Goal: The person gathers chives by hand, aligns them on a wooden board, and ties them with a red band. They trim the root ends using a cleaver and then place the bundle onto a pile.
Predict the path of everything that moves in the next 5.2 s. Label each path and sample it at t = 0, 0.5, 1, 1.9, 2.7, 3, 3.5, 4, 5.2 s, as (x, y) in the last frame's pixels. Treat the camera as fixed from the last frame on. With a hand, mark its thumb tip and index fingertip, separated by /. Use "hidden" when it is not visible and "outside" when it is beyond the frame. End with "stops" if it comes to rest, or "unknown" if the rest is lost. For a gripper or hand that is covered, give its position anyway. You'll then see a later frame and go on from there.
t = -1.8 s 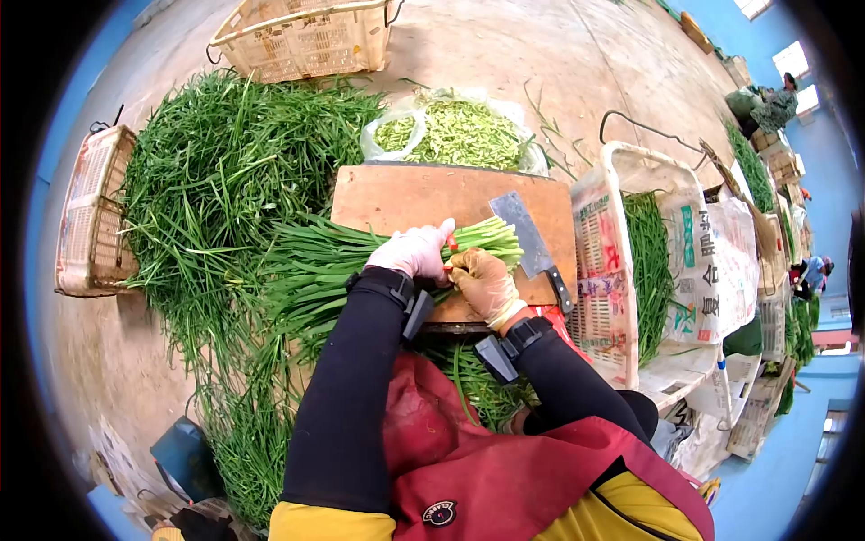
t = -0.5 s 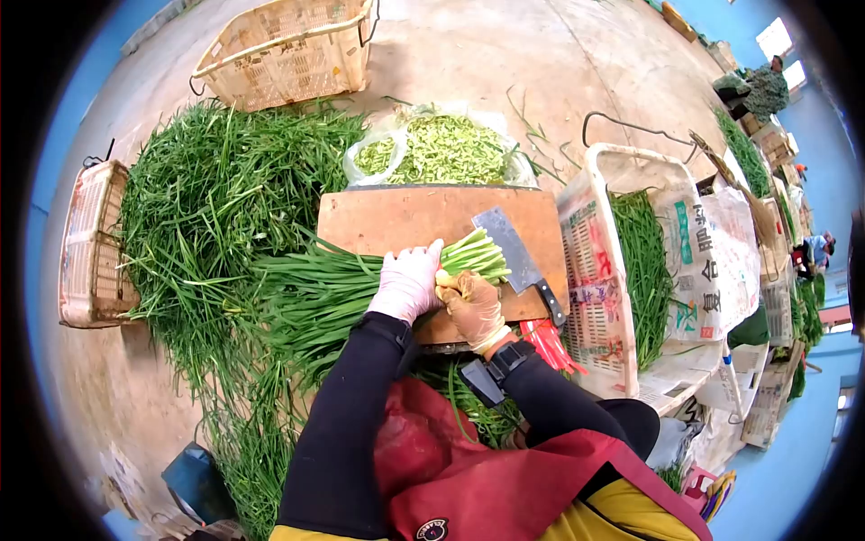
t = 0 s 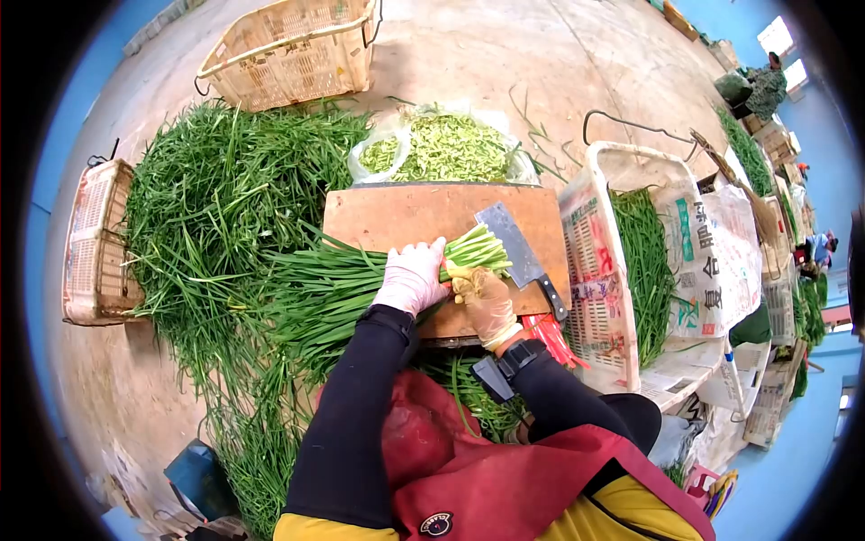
thick bundle of green chives: (376, 277) (378, 276) (384, 275) (389, 273) (390, 270) (391, 272) (394, 273) (381, 276) (385, 276)
red tie band: (445, 281) (449, 274) (453, 271) (451, 274) (458, 268) (456, 270) (456, 283) stops
left hand: (448, 283)/(438, 242) (444, 277)/(440, 262) (447, 258)/(444, 259) (448, 255)/(446, 257) (457, 265)/(455, 257) (441, 276)/(464, 258) (445, 279)/(463, 261) (453, 285)/(457, 268) (461, 279)/(465, 279)
right hand: (456, 280)/(449, 272) (454, 280)/(449, 272) (460, 268)/(451, 266) (458, 279)/(452, 270) (450, 289)/(446, 279) (450, 289)/(446, 281) (482, 267)/(477, 235) (464, 255)/(465, 249) (455, 247)/(456, 245)

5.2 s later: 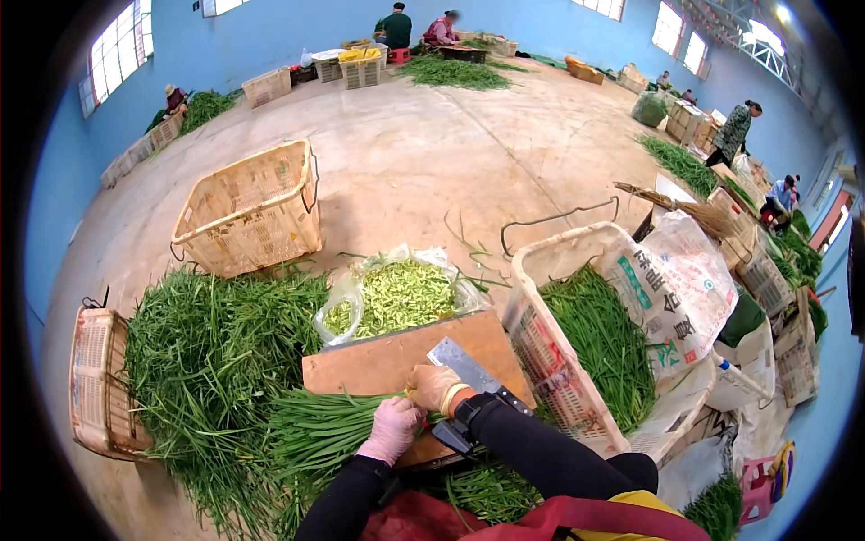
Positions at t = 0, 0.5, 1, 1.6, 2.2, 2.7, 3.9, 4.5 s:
thick bundle of green chives: (358, 422) (356, 418) (357, 418) (357, 418) (355, 419) (358, 418) (376, 411) (376, 412)
left hand: (420, 412)/(423, 412) (419, 411)/(419, 407) (411, 405)/(415, 405) (413, 393)/(415, 390) (419, 417)/(422, 408) (410, 389)/(407, 390) (443, 407)/(421, 364) (444, 409)/(422, 365)
right hand: (410, 388)/(412, 385) (409, 385)/(414, 382) (415, 381)/(419, 379) (422, 411)/(420, 405) (421, 393)/(418, 383) (416, 415)/(419, 412) (482, 395)/(485, 387) (454, 400)/(452, 405)

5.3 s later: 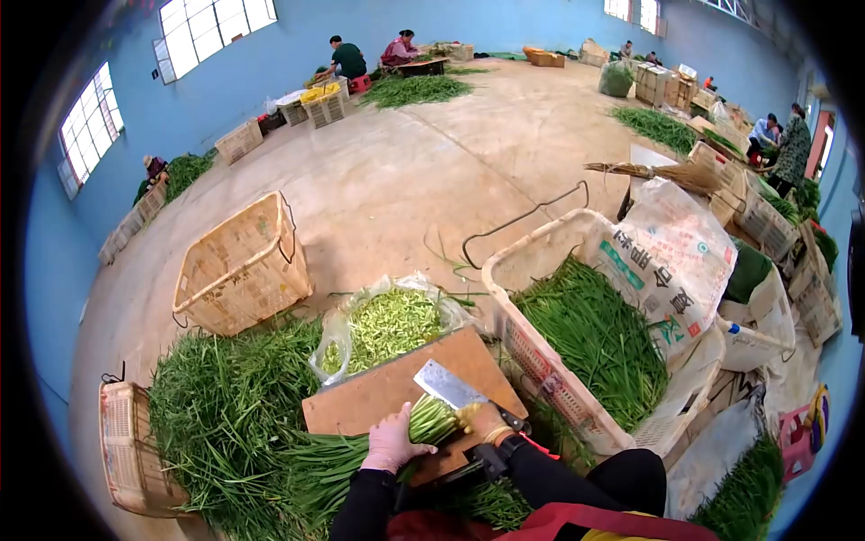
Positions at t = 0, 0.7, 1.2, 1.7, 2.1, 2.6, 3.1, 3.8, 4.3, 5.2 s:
thick bundle of green chives: (365, 452) (367, 454) (376, 449) (381, 451) (377, 451) (374, 452) (375, 452) (354, 453) (364, 466) (329, 459)
red tie band: hidden hidden hidden hidden hidden hidden hidden hidden (371, 442) (308, 458)
black-handled cleaver: (459, 391) (459, 391) (458, 394) (462, 396) (467, 416) (464, 418) (451, 411) (432, 404) (483, 422) (452, 400)
left hand: (434, 450)/(405, 402) (443, 443)/(412, 397) (444, 448)/(412, 393) (444, 446)/(414, 396) (440, 439)/(412, 405) (440, 438)/(412, 404) (440, 438)/(412, 404) (411, 435)/(383, 404) (383, 468)/(351, 426) (331, 467)/(314, 427)
right hand: (457, 412)/(454, 417) (444, 430)/(443, 433) (489, 402)/(493, 378) (484, 415)/(484, 403) (489, 441)/(487, 428) (486, 445)/(487, 432) (474, 439)/(473, 433) (456, 427)/(457, 425) (500, 398)/(497, 395) (439, 445)/(440, 402)

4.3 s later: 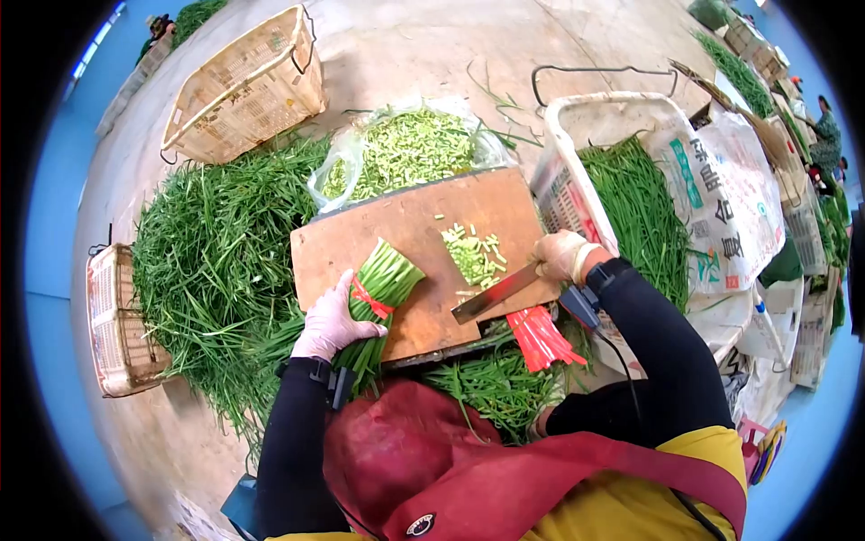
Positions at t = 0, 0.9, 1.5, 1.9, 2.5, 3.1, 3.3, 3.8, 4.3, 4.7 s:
thick bundle of green chives: (354, 327) (310, 326) (398, 474) (425, 480) (735, 455) outside (639, 530) hidden hidden hidden
red tie band: (370, 300) (272, 345) outside outside (792, 484) outside outside hidden hidden hidden
black-handled cleaver: (503, 289) (481, 256) (494, 258) stops
left hand: (378, 332)/(345, 271) (311, 343)/(295, 277) (286, 522)/(374, 425) (378, 519)/(400, 464) outside/(675, 510) (646, 537)/(668, 499) (651, 519)/(672, 484) (446, 412)/(447, 387) (513, 360)/(510, 315) (512, 383)/(510, 361)
right hand: (539, 269)/(534, 263) (464, 321)/(476, 259) outside/(469, 477) outside/(552, 520) (741, 497)/(750, 471) outside outside (686, 468)/(691, 456) (581, 360)/(576, 340) (565, 349)/(559, 342)

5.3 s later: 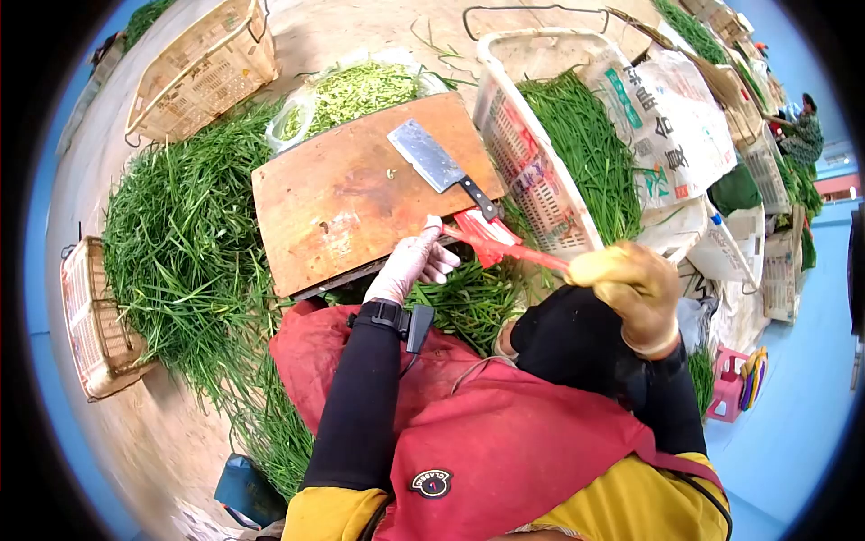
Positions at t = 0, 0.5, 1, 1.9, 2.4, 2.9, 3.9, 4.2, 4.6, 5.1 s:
red tie band: (514, 250) (421, 238) (429, 182) (396, 206) (403, 165) stops
left hand: (434, 217)/(451, 255) (374, 175)/(384, 168) (367, 222)/(350, 218) (367, 156)/(363, 150) (335, 195)/(337, 192) (366, 195)/(356, 179) (389, 200)/(371, 180) stops
right hand: (601, 281)/(586, 273) (515, 300)/(501, 292) (490, 226)/(477, 219) (450, 245)/(436, 236) (435, 228)/(431, 224) (545, 164)/(532, 157) (528, 161)/(540, 153) (531, 153)/(543, 155) (520, 147)/(530, 132) (515, 148)/(518, 141)

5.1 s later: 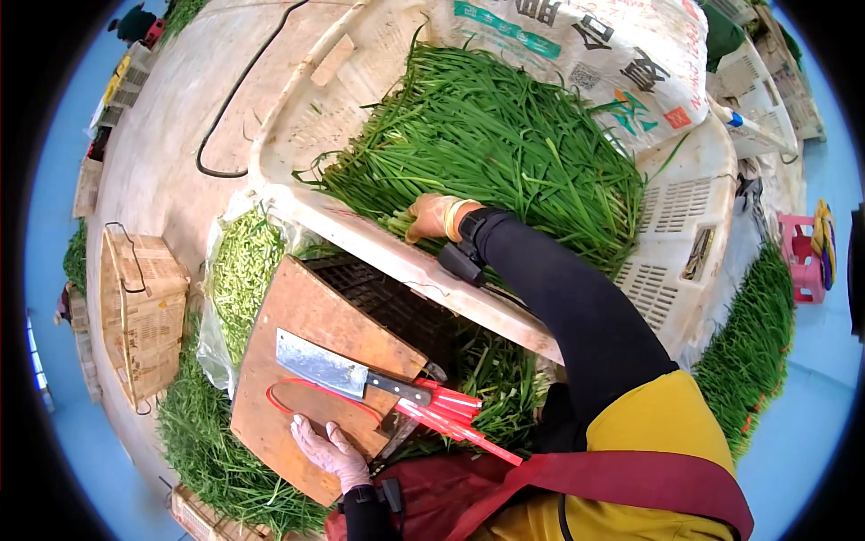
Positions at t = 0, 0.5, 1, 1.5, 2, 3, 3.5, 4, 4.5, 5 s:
small handful of green chives: (457, 243) (461, 249) (488, 238) (523, 211) outside outside outside outside outside outside
right hand: (412, 238)/(413, 210) (418, 246)/(413, 222) (445, 206)/(426, 197) (491, 122)/(479, 98) unknown

